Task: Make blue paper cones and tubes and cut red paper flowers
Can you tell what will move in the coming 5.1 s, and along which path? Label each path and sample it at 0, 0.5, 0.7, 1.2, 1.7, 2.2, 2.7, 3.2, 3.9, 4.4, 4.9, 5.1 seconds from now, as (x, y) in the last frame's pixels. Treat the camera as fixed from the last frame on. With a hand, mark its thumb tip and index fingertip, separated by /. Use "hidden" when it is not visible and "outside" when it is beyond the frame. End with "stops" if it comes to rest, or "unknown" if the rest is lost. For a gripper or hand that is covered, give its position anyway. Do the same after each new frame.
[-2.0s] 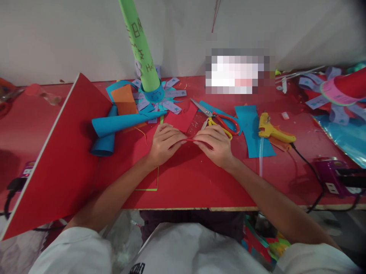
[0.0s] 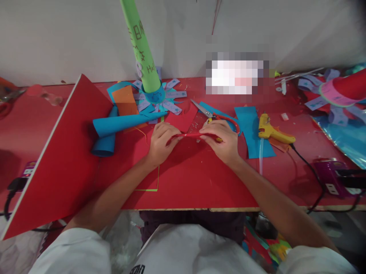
red paper flower cutout: (192, 135) (192, 135) (192, 136) (192, 135) (192, 127) (199, 129) (195, 129) (190, 136) stops
left hand: (182, 136)/(180, 137) (181, 135)/(180, 137) (181, 136)/(180, 137) (179, 134)/(179, 135) (171, 135)/(179, 138) (177, 129)/(178, 121) (180, 131)/(176, 125) stops

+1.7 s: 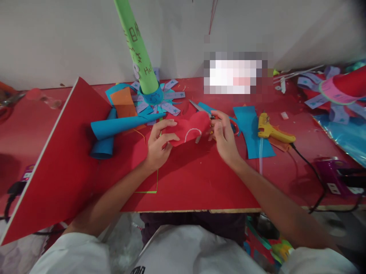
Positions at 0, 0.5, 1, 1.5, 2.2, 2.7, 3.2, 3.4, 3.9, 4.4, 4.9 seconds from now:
red paper flower cutout: (190, 129) (197, 130) (194, 130) (189, 137) (189, 137) (189, 138) (189, 138) (189, 138) (188, 139) (192, 151) (193, 136)
left hand: (170, 137)/(178, 140) (175, 130)/(176, 122) (179, 132)/(175, 126) (176, 130)/(176, 127) (176, 131)/(176, 128) (176, 132)/(177, 128) (175, 132)/(177, 128) (176, 132)/(176, 128) (177, 132)/(177, 129) (184, 140)/(187, 138) (197, 146)/(190, 139)

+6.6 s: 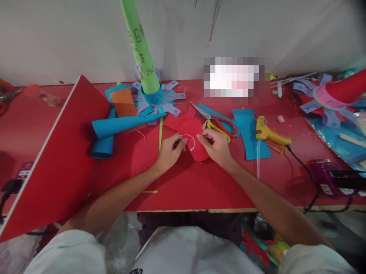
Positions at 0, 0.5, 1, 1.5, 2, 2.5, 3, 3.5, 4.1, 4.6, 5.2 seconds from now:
red paper flower cutout: (193, 138) (193, 140) (196, 134) (197, 132) (191, 133) (188, 146) (187, 127) (185, 133) (197, 119) (180, 94) (162, 79)
left hand: (187, 138)/(182, 148) (185, 138)/(183, 143) (185, 139)/(185, 141) (184, 141)/(183, 143) (186, 140)/(179, 147) (179, 135)/(179, 138) (174, 130)/(177, 144) (188, 141)/(183, 152) (210, 122)/(199, 137) (198, 99)/(186, 121) (186, 79)/(178, 108)
right hand: (196, 135)/(203, 143) (194, 138)/(198, 142) (197, 134)/(205, 141) (199, 132)/(205, 139) (190, 142)/(197, 145) (185, 153)/(194, 160) (205, 129)/(207, 135) (193, 139)/(199, 149) (212, 123)/(213, 132) (220, 127)/(218, 121) (200, 146)/(204, 136)

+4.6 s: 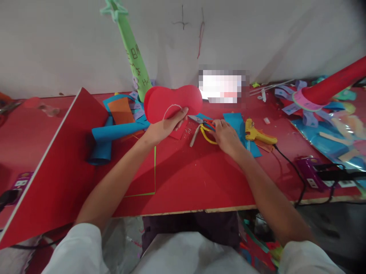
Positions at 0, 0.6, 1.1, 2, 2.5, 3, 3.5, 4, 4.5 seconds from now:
red paper flower cutout: (173, 102) (156, 90) (191, 122) (158, 67) (143, 64) (181, 90) (183, 94) (183, 91) (184, 88)
scissors with red and yellow handles: (204, 123) (199, 119) (241, 113) (202, 128) (191, 133) (196, 132) (198, 132) stops
left hand: (189, 106)/(179, 126) (176, 90)/(172, 114) unknown
right hand: (212, 130)/(211, 125) (193, 147)/(197, 139) (205, 129)/(209, 130) (201, 144)/(193, 142) (193, 152)/(195, 151) (198, 152)/(193, 149) (199, 152)/(195, 150) (200, 151)/(200, 150) (200, 149)/(202, 150)

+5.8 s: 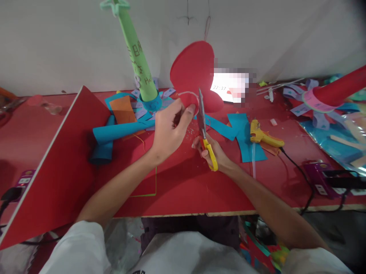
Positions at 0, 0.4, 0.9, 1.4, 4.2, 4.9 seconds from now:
red paper flower cutout: (196, 76) (195, 79) (198, 78) (204, 84) (207, 99) (204, 102)
left hand: (201, 104)/(184, 125) (200, 105)/(188, 125) (197, 102)/(181, 124) (200, 109)/(185, 128) (192, 102)/(181, 121) (189, 98)/(179, 117)

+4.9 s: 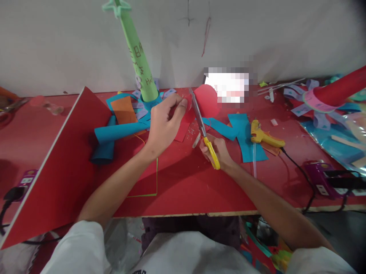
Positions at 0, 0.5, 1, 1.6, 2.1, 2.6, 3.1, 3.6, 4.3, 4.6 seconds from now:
red paper flower cutout: (205, 102) (187, 122) (187, 122) (193, 120) (186, 125) (156, 84) (209, 129) (210, 126) (199, 134) (198, 132)
scissors with red and yellow handles: hidden (206, 135) (209, 128) (210, 124) (208, 123) (196, 129) (202, 137) stops
small red paper semicircle: (185, 104) (181, 95) hidden hidden hidden hidden hidden hidden hidden hidden
left hand: (190, 98)/(180, 117) (187, 94)/(178, 110) (171, 114)/(172, 112) (188, 132)/(189, 123) (180, 127)/(184, 115) (161, 89)/(157, 74) (198, 131)/(209, 132) (196, 130)/(198, 133) (186, 138)/(185, 130) (184, 137)/(182, 132)

